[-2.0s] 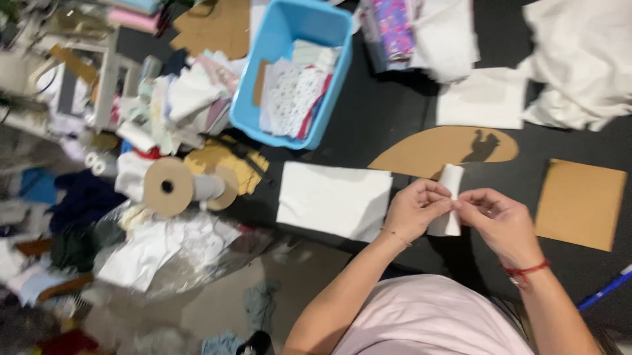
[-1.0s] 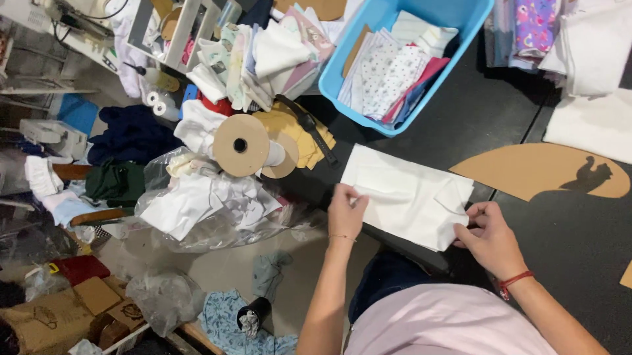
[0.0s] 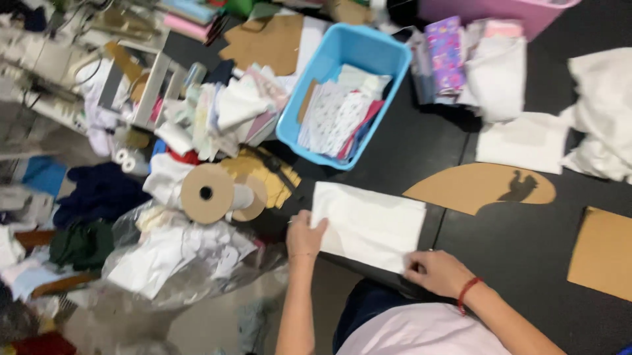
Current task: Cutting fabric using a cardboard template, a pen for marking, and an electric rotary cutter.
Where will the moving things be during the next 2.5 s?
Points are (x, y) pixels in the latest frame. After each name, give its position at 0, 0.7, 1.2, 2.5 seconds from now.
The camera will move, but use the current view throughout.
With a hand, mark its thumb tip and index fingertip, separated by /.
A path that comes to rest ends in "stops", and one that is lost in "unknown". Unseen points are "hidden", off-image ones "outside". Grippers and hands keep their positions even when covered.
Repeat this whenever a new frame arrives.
small white fabric piece: (367, 227) (350, 218) stops
small white fabric piece: (521, 143) (521, 143) (543, 175) (490, 273)
left hand: (325, 220)/(312, 225) (464, 197)/(464, 184) (547, 192)/(538, 187) (340, 224)/(321, 220)
right hand: (406, 274)/(412, 276) (500, 264)/(493, 260) (557, 251)/(562, 229) (496, 263)/(496, 255)

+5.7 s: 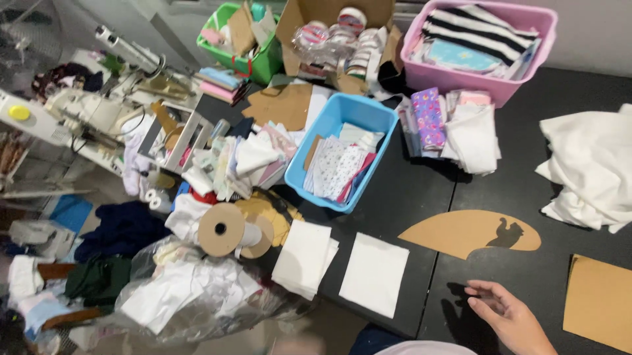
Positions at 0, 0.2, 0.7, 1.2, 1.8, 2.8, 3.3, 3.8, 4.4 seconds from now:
curved cardboard template: (468, 232) (468, 232) (468, 232) (467, 229) (430, 216) (369, 223) stops
rectangular cardboard template: (600, 301) (600, 301) (600, 301) (597, 301) (540, 272) (433, 237) stops
blue and white pen: hidden hidden outside outside outside outside outside outside (376, 236)
red-handled scissors: hidden hidden outside outside outside outside outside outside (382, 251)
left hand: (323, 340)/(322, 308) (335, 288)/(348, 285) (421, 282)/(442, 281) (422, 235)/(422, 223) (406, 250)/(400, 249) (449, 274)/(455, 260) (460, 318)/(472, 321) (419, 316)/(432, 318) (368, 300)/(380, 300)
right hand: (471, 300)/(465, 285) (476, 298)/(470, 283) (493, 289)/(489, 277) (599, 323)/outside (550, 289)/(556, 284) outside unknown

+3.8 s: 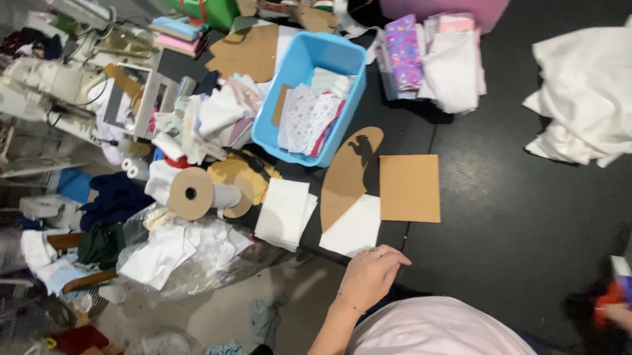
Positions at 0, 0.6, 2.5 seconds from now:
blue and white pen: (623, 277) (349, 187) (401, 155)
red-handled scissors: (612, 299) (355, 202) (401, 195)
left hand: (394, 262)/(406, 264) (344, 250)/(356, 249) outside
right hand: (579, 304)/(588, 297) (377, 208)/(391, 200) outside

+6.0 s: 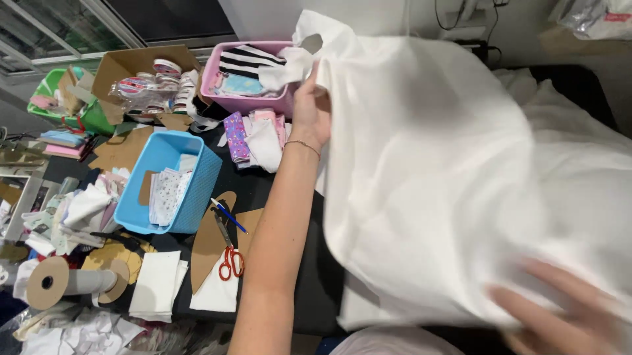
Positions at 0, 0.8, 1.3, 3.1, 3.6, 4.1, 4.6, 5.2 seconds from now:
large white fabric sheet: (454, 182) (452, 199) (488, 188) (447, 157) (388, 102) (421, 205) (390, 208) (393, 203)
left hand: (319, 61)/(344, 61) (304, 265)/(287, 254) (295, 216)/(297, 207) (326, 153)/(335, 148) (69, 126)/(55, 113) (271, 271)/(244, 246) (261, 279)/(259, 282) (262, 298)/(244, 308)
right hand: (514, 316)/(495, 293) (476, 346)/(485, 333) (497, 304)/(497, 295) (601, 291)/(606, 277) unknown

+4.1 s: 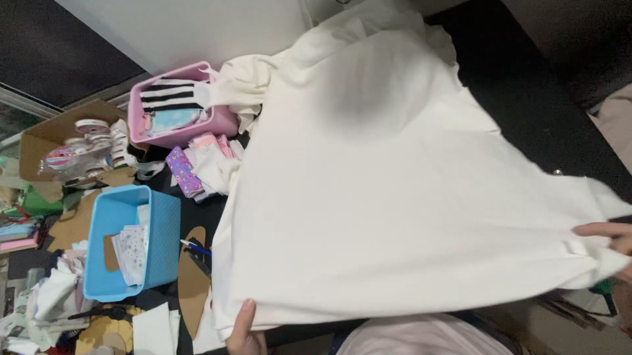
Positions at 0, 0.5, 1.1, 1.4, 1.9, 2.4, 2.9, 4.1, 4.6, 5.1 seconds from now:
large white fabric sheet: (380, 182) (357, 192) (358, 189) (363, 191) (360, 199) (363, 197) (351, 165) (348, 138) (344, 105) (349, 160)
left hand: (251, 302)/(219, 285) (253, 307)/(255, 310) (264, 323)/(251, 339) (261, 334)/(253, 346) (263, 312)/(263, 312) (222, 300)/(230, 278) (211, 244)/(221, 241) (269, 227)/(269, 228) (223, 174)/(222, 182) (236, 283)/(218, 265)
right hand: (613, 260)/(580, 237) (522, 307)/(524, 304) (425, 168)/(423, 154) (527, 142)/(521, 129) (482, 313)/(492, 287) (514, 280)/(519, 271) (490, 191)/(489, 186) (473, 209)/(468, 204) unknown

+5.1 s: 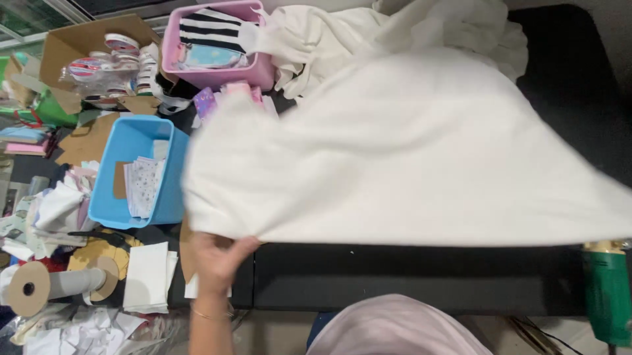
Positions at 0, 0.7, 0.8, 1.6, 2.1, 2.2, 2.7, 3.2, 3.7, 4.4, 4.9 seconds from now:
large white fabric sheet: (395, 138) (385, 165) (385, 166) (388, 166) (393, 161) (393, 164) (389, 162) (389, 166) stops
left hand: (254, 235)/(237, 213) (272, 267)/(257, 269) (289, 253)/(280, 250) (312, 147)/(301, 141) (306, 138)/(302, 137) (319, 139)/(313, 139) (344, 199)/(335, 172) (332, 233)/(322, 211) (330, 232)/(320, 211) (324, 253)/(313, 229) (274, 253)/(277, 249)

